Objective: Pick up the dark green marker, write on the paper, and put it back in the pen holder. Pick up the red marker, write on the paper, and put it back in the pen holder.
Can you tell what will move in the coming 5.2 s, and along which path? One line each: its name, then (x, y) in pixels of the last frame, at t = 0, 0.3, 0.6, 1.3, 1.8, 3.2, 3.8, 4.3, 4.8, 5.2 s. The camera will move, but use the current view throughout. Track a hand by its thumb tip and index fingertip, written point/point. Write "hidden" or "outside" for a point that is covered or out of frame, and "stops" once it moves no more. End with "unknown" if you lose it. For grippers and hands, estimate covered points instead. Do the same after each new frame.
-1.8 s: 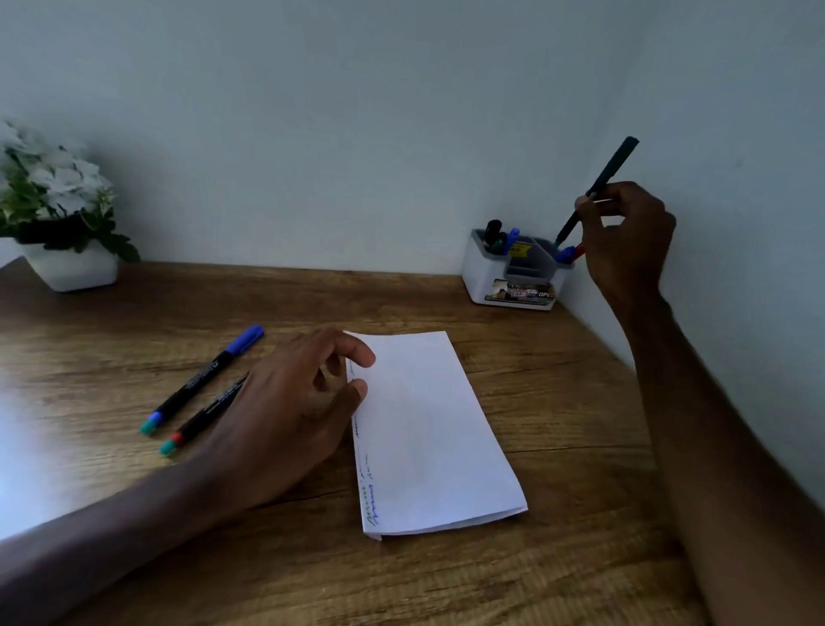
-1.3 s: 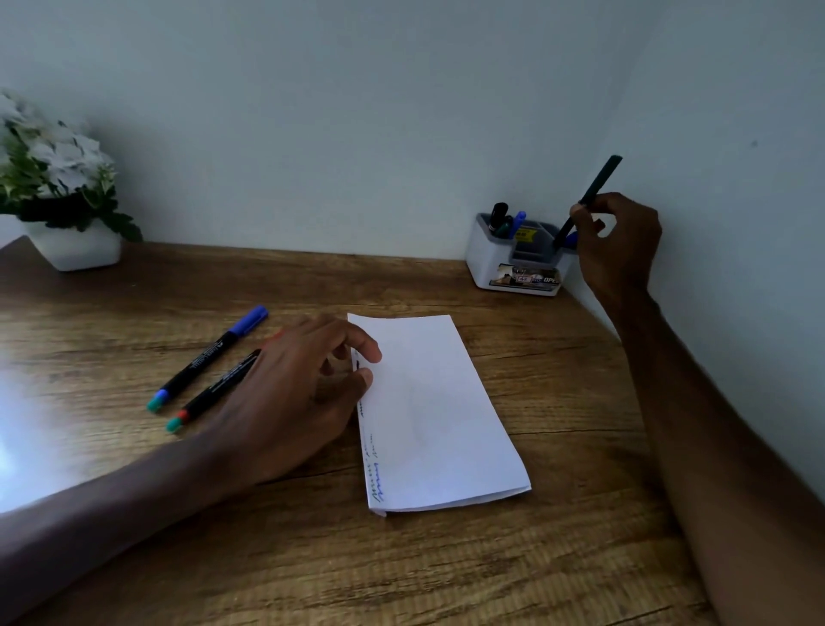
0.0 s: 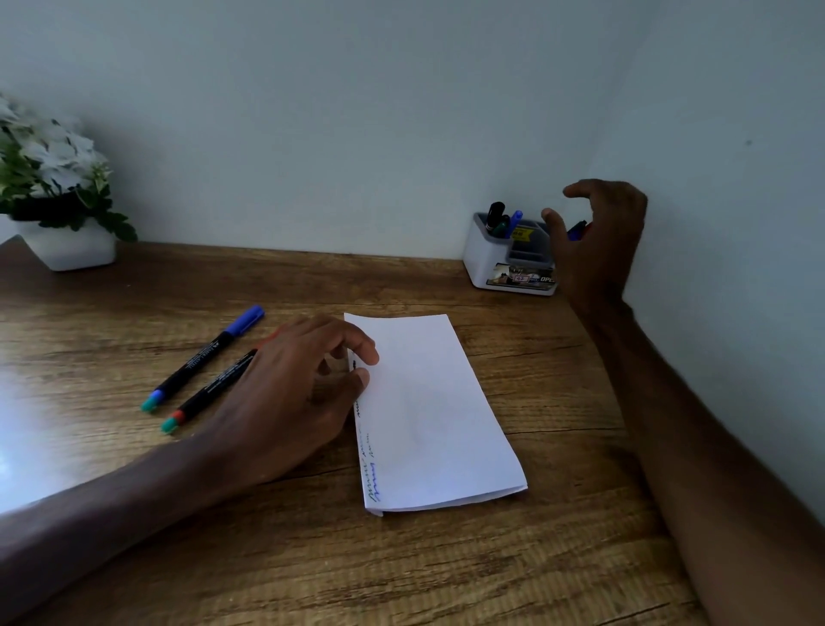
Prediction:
red-capped marker: (218, 385) (218, 385) (218, 385) (303, 341) (315, 364) (398, 322) (471, 331) (442, 378) (451, 368) (445, 373)
left hand: (365, 377)/(379, 358) (357, 372)/(375, 356) (342, 381)/(346, 340) (311, 335)/(281, 347) (322, 300)/(323, 322) (332, 337)/(344, 337) (367, 391)/(363, 342) (356, 400)/(357, 355) stops
right hand: (549, 212)/(571, 195) (462, 227)/(470, 227) (332, 320)/(333, 314) (341, 342)/(338, 333) (345, 317)/(346, 321) (375, 322)/(379, 318) (419, 323)/(407, 348) (377, 433)/(365, 419) (376, 432)/(370, 438) (367, 434)/(364, 439)

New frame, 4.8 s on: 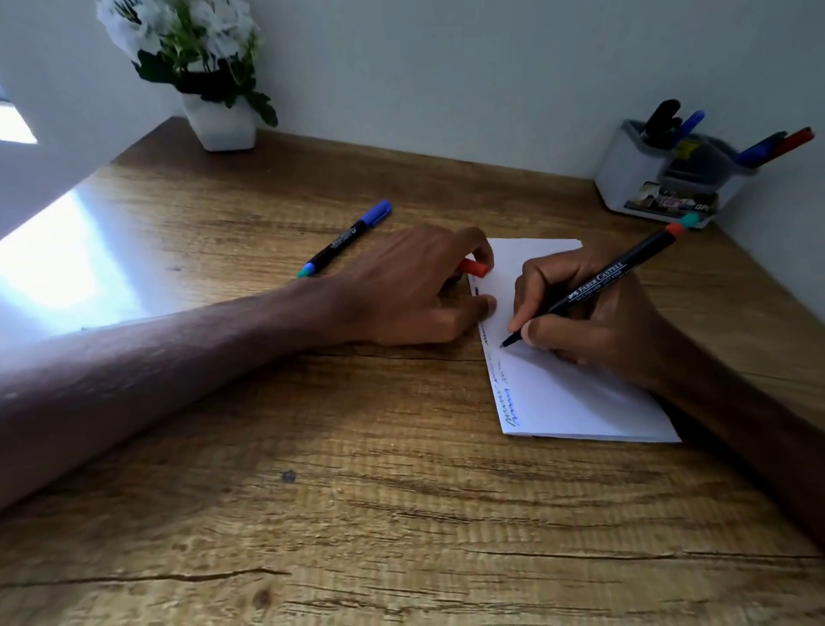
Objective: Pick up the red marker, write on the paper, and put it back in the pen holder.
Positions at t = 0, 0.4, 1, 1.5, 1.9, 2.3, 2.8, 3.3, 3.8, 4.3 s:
red-capped marker: (601, 280) (600, 282) (596, 280) (594, 276) (593, 274) (591, 270) (607, 257) (636, 231) (630, 232) (598, 240)
left hand: (495, 297)/(492, 258) (496, 296)/(493, 255) (484, 286)/(490, 257) (472, 286)/(488, 261) (470, 287)/(487, 261) (473, 288)/(490, 259) (473, 289)/(492, 262) (459, 226)/(484, 246) (460, 229)/(493, 233) (474, 242)/(503, 229)
right hand: (515, 331)/(512, 335) (516, 328)/(513, 331) (511, 323)/(506, 328) (504, 323)/(505, 327) (507, 318)/(507, 318) (503, 310)/(508, 314) (519, 290)/(518, 296) (579, 213)/(553, 208) (574, 216)/(563, 229) (556, 228)/(548, 234)

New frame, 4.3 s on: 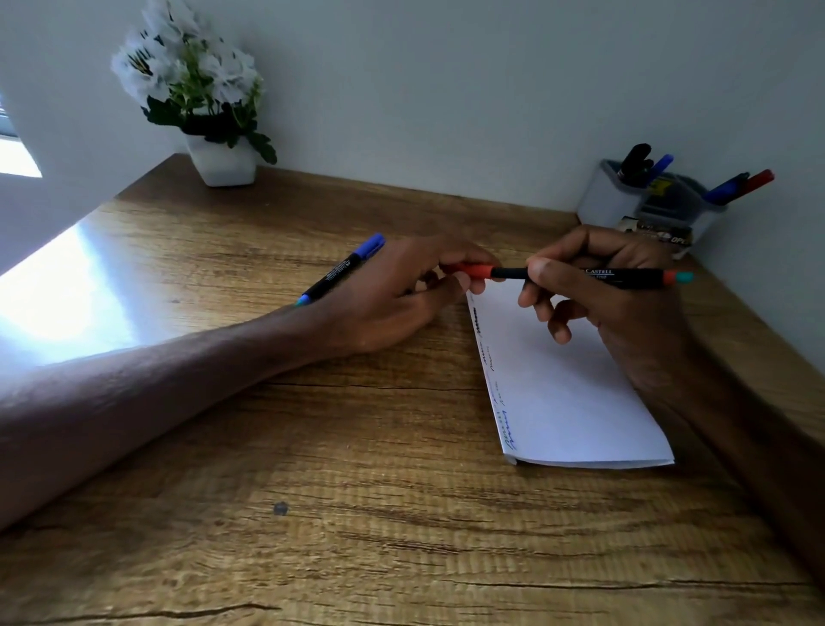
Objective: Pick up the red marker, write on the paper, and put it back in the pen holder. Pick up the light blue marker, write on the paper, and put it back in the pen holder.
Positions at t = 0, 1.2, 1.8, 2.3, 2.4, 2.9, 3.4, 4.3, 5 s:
red-capped marker: (577, 275) (546, 252) (620, 226) (727, 57) (729, 49) (671, 131) (671, 131) hidden (659, 155)
light blue-capped marker: (339, 271) (339, 271) (339, 271) (339, 271) (339, 271) (339, 271) (339, 271) (339, 271) (389, 268)
left hand: (462, 275)/(489, 263) (490, 274)/(502, 267) (553, 241)/(544, 240) (539, 258)/(544, 254) (538, 261)/(545, 258) (540, 263)/(546, 258) (540, 263)/(546, 257) (536, 261)/(544, 262) (385, 260)/(370, 222)
right hand: (537, 264)/(531, 269) (559, 244)/(530, 246) (609, 219)/(622, 184) (740, 41)/outside (737, 37)/outside (687, 112)/(680, 98) (680, 132)/(668, 128) (626, 191)/(650, 151) (478, 294)/(464, 297)

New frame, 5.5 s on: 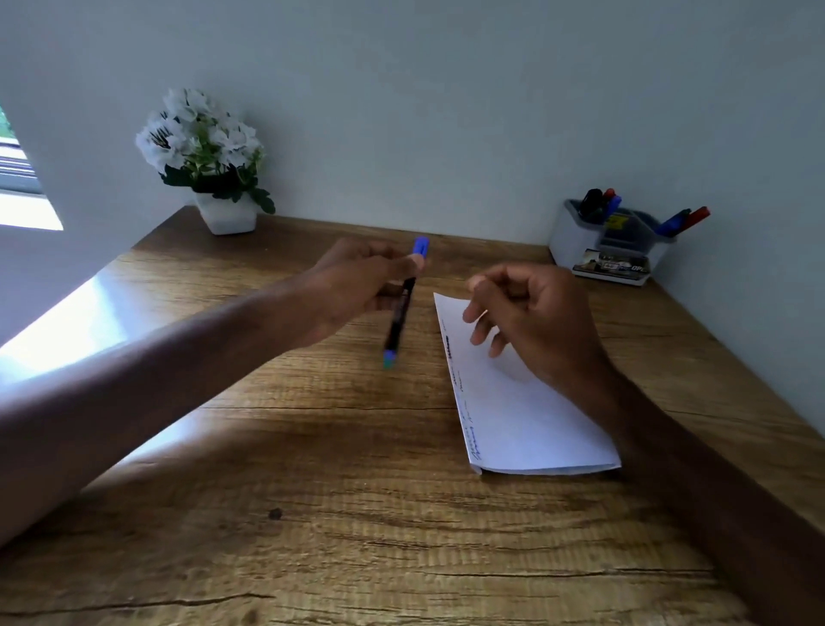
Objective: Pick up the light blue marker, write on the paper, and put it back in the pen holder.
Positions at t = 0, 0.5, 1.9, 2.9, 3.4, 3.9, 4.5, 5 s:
light blue-capped marker: (406, 301) (488, 308) (525, 325) (516, 322) (516, 318) (516, 316) (514, 313) (513, 309)
left hand: (419, 264)/(425, 270) (456, 307)/(462, 287) (442, 344)/(445, 311) (441, 346)/(447, 313) (440, 348)/(447, 316) stops
right hand: (478, 282)/(470, 293) (477, 312)/(463, 322) (478, 328)/(463, 339) (467, 358)/(462, 357) (466, 352)/(462, 352) (468, 348)/(463, 349) (466, 343)/(459, 343) (468, 337)/(460, 338)

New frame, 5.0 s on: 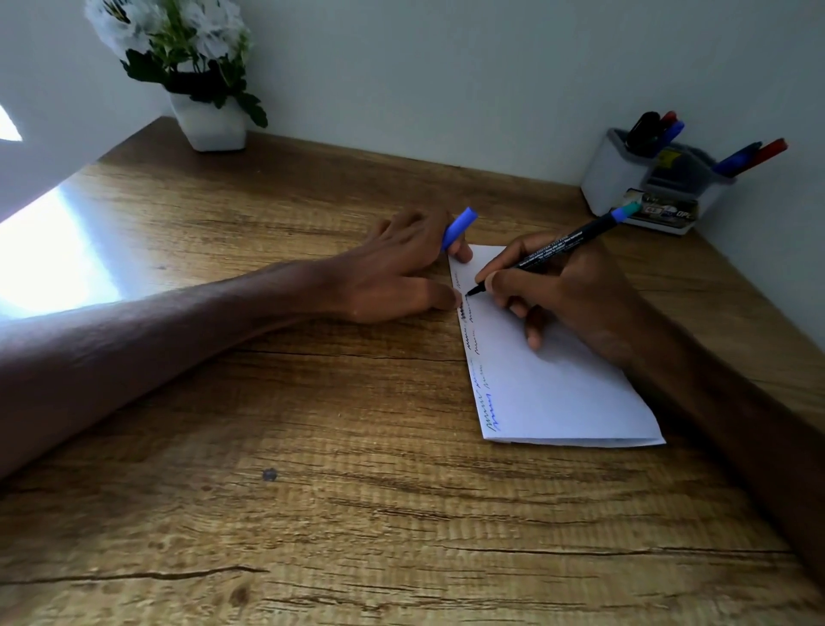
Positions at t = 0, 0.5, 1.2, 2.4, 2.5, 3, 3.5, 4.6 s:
light blue-capped marker: (554, 248) (625, 196) (595, 211) (553, 213) (575, 204) (784, 122) (821, 79) (820, 138)
left hand: (462, 292)/(468, 261) (466, 221)/(462, 245) (477, 233)/(480, 247) (517, 203)/(492, 237) (551, 192)/(518, 229) (574, 258)/(577, 249) (562, 269)/(566, 257) (565, 267)/(563, 261)
right hand: (494, 281)/(485, 282) (569, 192)/(537, 184) (532, 217)/(529, 211) (544, 221)/(537, 197) (545, 209)/(536, 186) (750, 142)/(772, 111) outside (710, 217)/(685, 206)

